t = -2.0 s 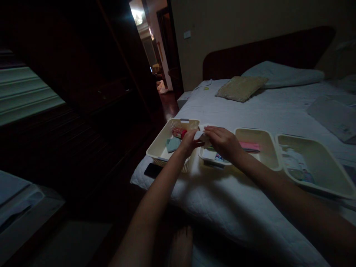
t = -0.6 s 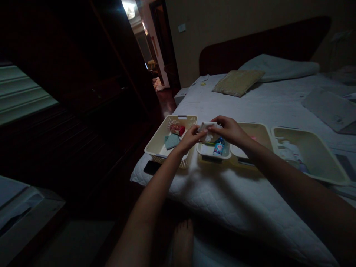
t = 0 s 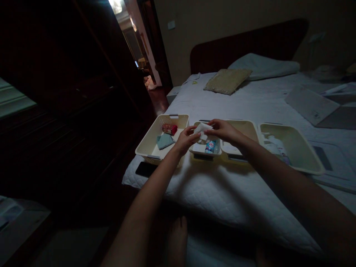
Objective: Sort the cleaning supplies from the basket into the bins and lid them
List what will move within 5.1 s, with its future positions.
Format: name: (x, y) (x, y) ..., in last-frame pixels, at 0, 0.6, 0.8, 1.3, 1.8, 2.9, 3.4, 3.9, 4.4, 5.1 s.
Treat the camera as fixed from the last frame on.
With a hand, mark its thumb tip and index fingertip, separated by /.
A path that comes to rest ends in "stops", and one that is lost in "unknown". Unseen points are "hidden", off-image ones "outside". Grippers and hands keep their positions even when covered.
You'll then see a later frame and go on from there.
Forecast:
crumpled white wipe: (202, 131) (204, 134) (204, 134) (203, 145) (200, 150) (203, 149) (201, 142) stops
left hand: (202, 134)/(198, 127) (203, 134)/(199, 130) (203, 133)/(199, 131) (200, 143)/(200, 139) (200, 147)/(200, 148) (200, 147)/(200, 148) (189, 140)/(188, 140) (168, 146)/(166, 143) (166, 144)/(163, 139) (164, 142)/(162, 137)
right hand: (204, 131)/(206, 128) (206, 132)/(207, 133) (206, 133)/(206, 131) (205, 141)/(205, 140) (203, 148)/(202, 148) (205, 144)/(205, 144) (202, 139)/(202, 138) (177, 141)/(176, 136) (171, 144)/(170, 139) (175, 140)/(175, 136)

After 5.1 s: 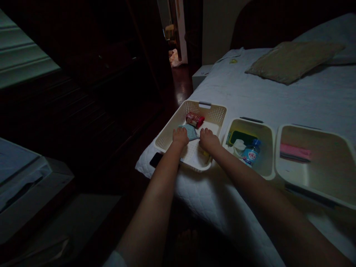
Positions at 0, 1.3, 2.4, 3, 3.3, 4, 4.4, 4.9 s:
green textured cleaning cloth: (189, 132) (186, 133) (214, 125) (288, 142) (312, 162) (336, 157) (353, 165) outside
left hand: (186, 136)/(184, 129) (184, 147)/(184, 144) (197, 120)/(199, 120) (268, 116)/(274, 115) (260, 135)/(263, 136) (273, 112)/(250, 111) (291, 107)/(275, 107) outside/(335, 131)
right hand: (202, 138)/(203, 132) (192, 139)/(192, 141) (232, 91)/(224, 86) outside outside unknown

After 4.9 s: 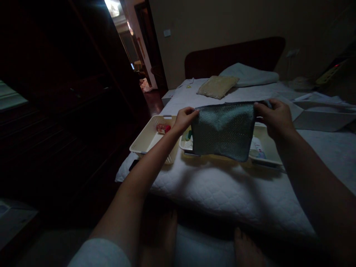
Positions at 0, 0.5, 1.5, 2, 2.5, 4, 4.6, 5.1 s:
green textured cleaning cloth: (224, 131) (217, 133) (211, 137) (215, 134) (219, 133) (214, 130) (217, 125) (216, 124)
left hand: (200, 110)/(197, 115) (219, 115)/(220, 116) (213, 122)/(218, 118) (206, 115)/(208, 112) (205, 117)/(204, 114) (210, 115)/(207, 116) (212, 117)/(204, 118) (209, 110)/(203, 114)
right hand: (253, 103)/(251, 100) (219, 112)/(224, 112) (224, 123)/(214, 119) (225, 113)/(225, 111) (228, 110)/(230, 112) (225, 120)/(223, 114) (226, 122)/(227, 110) (229, 118)/(230, 118)

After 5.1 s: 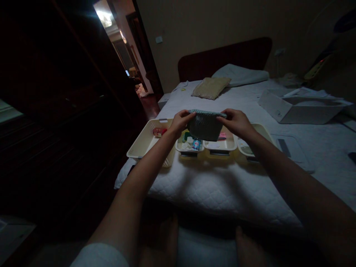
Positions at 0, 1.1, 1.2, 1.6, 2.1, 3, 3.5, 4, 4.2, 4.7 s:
left hand: (197, 113)/(191, 116) (197, 115)/(192, 110) (197, 115)/(192, 110) (196, 113)/(192, 110) (201, 123)/(200, 118) (194, 124)/(195, 116) (190, 125)/(192, 119) unknown
right hand: (216, 118)/(218, 119) (214, 114)/(214, 113) (213, 118)/(213, 116) (212, 120)/(212, 117) (213, 122)/(211, 118) (217, 125)/(216, 120) (219, 124)/(216, 122) (224, 125)/(215, 123) (221, 123)/(215, 122) (212, 125)/(215, 116)

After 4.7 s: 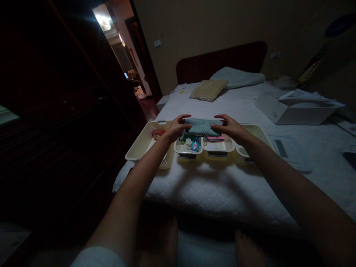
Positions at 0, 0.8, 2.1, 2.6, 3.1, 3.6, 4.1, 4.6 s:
green textured cleaning cloth: (203, 127) (206, 125) (269, 141) (263, 146) (260, 148) (258, 149) (257, 149) (248, 150)
left hand: (192, 127)/(191, 117) (197, 125)/(193, 122) (250, 143)/(251, 138) (250, 145)/(249, 144) (246, 147)/(246, 145) (247, 153)/(245, 153) (245, 152)/(245, 154) (233, 138)/(233, 139)
right hand: (210, 127)/(213, 118) (211, 126)/(215, 122) (274, 142)/(279, 139) (267, 148)/(268, 144) (266, 150)/(261, 148) (261, 151)/(257, 150) (260, 155)/(256, 153) (249, 139)/(246, 137)

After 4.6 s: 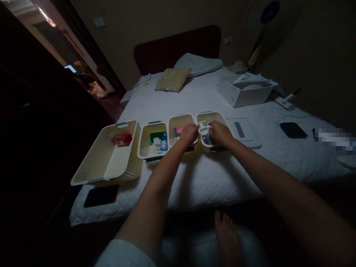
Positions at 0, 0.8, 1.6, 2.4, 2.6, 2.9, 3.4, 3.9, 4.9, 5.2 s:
small white tool with thin handle: hidden hidden (130, 154) (130, 154) (130, 154) (131, 155) (124, 150) (112, 142) (155, 126) (154, 129)
left hand: (196, 131)/(197, 131) (125, 153)/(128, 151) (116, 160)/(115, 157) (124, 153)/(123, 149) (124, 155)/(123, 152) (124, 156)/(125, 154) (124, 159)/(126, 158) (118, 153)/(119, 150) (140, 137)/(139, 130) (153, 138)/(152, 131)
right hand: (210, 128)/(208, 127) (136, 140)/(138, 137) (123, 152)/(123, 148) (129, 150)/(133, 145) unknown

